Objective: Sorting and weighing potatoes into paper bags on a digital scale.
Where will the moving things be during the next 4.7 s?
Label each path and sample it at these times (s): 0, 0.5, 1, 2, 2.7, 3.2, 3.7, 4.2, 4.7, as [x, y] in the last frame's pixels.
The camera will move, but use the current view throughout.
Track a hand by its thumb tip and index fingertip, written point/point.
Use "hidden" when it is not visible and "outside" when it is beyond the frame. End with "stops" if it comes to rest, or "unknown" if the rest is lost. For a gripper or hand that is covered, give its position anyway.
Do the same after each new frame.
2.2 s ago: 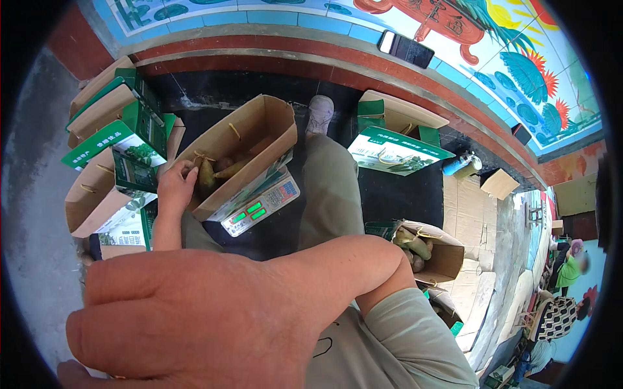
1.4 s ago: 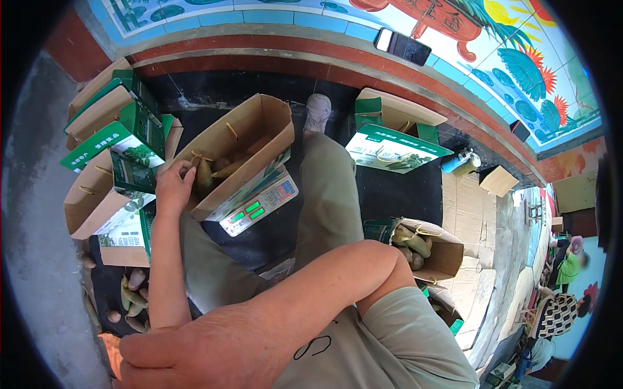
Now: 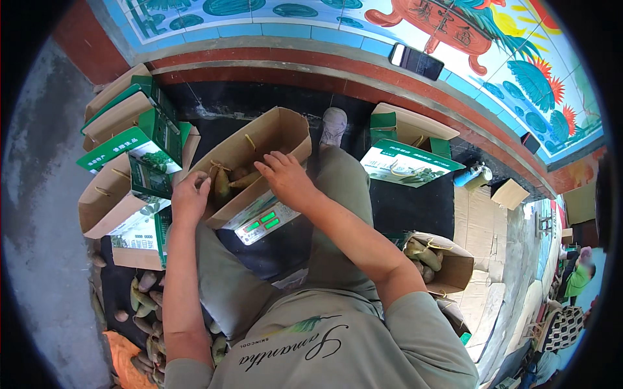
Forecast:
left hand: [209, 180]/[205, 177] [207, 182]/[204, 178] [207, 180]/[202, 177] [206, 179]/[203, 176] [163, 259]/[160, 257] [229, 323]/[219, 321] [252, 286]/[244, 279] [245, 328]/[234, 329] [229, 346]/[215, 347]
right hand: [273, 177]/[260, 163] [274, 181]/[271, 177] [278, 180]/[276, 180] [280, 183]/[277, 180] [312, 154]/[307, 142] [393, 129]/[387, 127] [402, 129]/[398, 130] [365, 129]/[363, 129] [361, 123]/[360, 123]

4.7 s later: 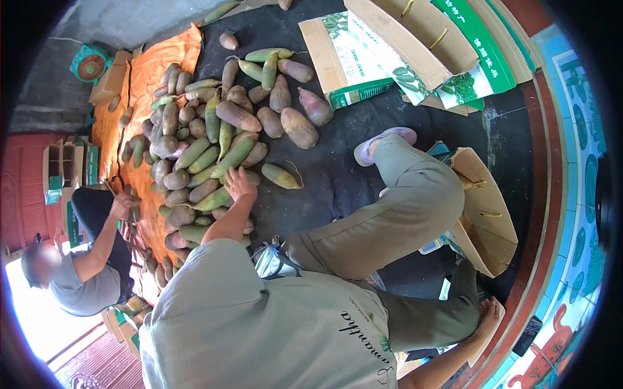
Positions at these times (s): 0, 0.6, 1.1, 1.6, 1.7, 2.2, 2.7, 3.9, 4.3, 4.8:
long green radish: [234, 158] [234, 158] [251, 162] [318, 119] [350, 103] [483, 190] [472, 215] stops
thick green radish: [214, 199] [214, 199] [214, 199] [214, 199] [214, 199] [214, 199] [214, 199] [214, 199] [216, 199] [222, 221]
left hand: [250, 185]/[242, 167] [232, 180]/[220, 163] [263, 179]/[253, 178] [311, 133]/[310, 135] [343, 126]/[339, 120] [495, 198]/[502, 181] [341, 127]/[340, 119] [239, 219]/[241, 210] [247, 194]/[240, 177] [247, 173]/[229, 160]
right hand: [497, 300]/[495, 296] [492, 303]/[491, 299] [488, 297]/[491, 295] [486, 292]/[490, 290] [485, 292]/[490, 290] [487, 289]/[491, 288] [487, 288]/[491, 285] [491, 290]/[494, 288] [493, 285]/[496, 282] [494, 284]/[501, 278]

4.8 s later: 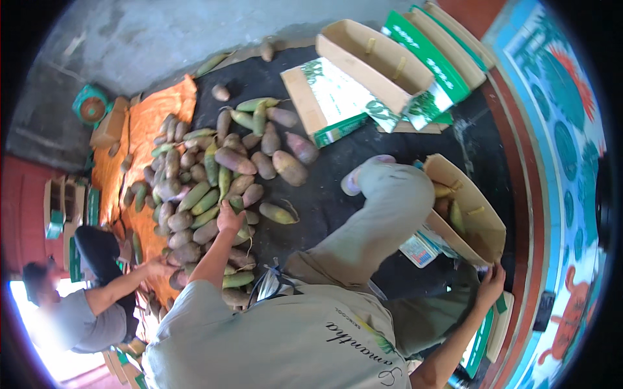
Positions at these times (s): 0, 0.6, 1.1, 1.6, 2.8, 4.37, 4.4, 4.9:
thick green radish: [238, 216] [401, 119] hidden hidden hidden [439, 213] stops
short green radish with thin root: [277, 213] [277, 213] [277, 213] hidden [277, 214] [278, 199] [278, 199] [359, 120]
left hand: [246, 212]/[229, 200] [413, 133]/[393, 100] [467, 224]/[486, 208] [337, 171]/[336, 162] [285, 236]/[290, 225] [277, 185]/[280, 182] [277, 182]/[279, 179] [354, 94]/[359, 87]
right hand: [492, 270]/[498, 263] [461, 255]/[472, 244] [462, 254]/[470, 244] [462, 254]/[470, 243] [466, 258]/[473, 245] [460, 259]/[466, 250] stops

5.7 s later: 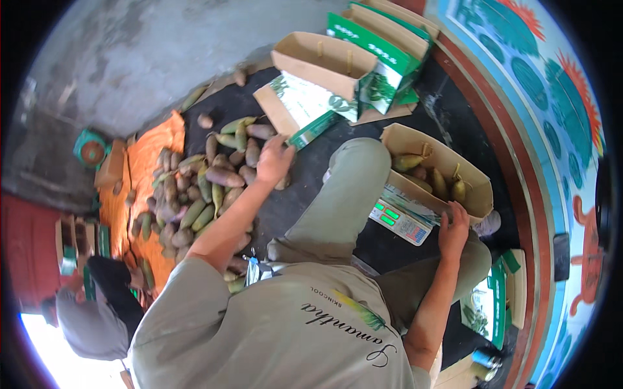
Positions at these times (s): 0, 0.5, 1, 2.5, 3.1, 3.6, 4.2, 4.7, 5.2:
large green-brown radish: [209, 277] [209, 277] [209, 277] [201, 279] [224, 268] [268, 144] [432, 179] stops
left hand: [293, 150]/[286, 136] [213, 242]/[193, 235] [232, 260]/[219, 253] [232, 276]/[234, 267] [232, 255]/[228, 244] [262, 147]/[246, 136] [397, 134]/[389, 121] [270, 183]/[268, 181] [241, 256]/[239, 252]
right hand: [448, 216]/[453, 203] [452, 212]/[456, 199] [461, 217]/[467, 206] [434, 319]/[436, 318] [495, 286]/[496, 286] [453, 221]/[462, 204] [441, 223]/[451, 206] [444, 224]/[453, 208] [453, 222]/[459, 210]

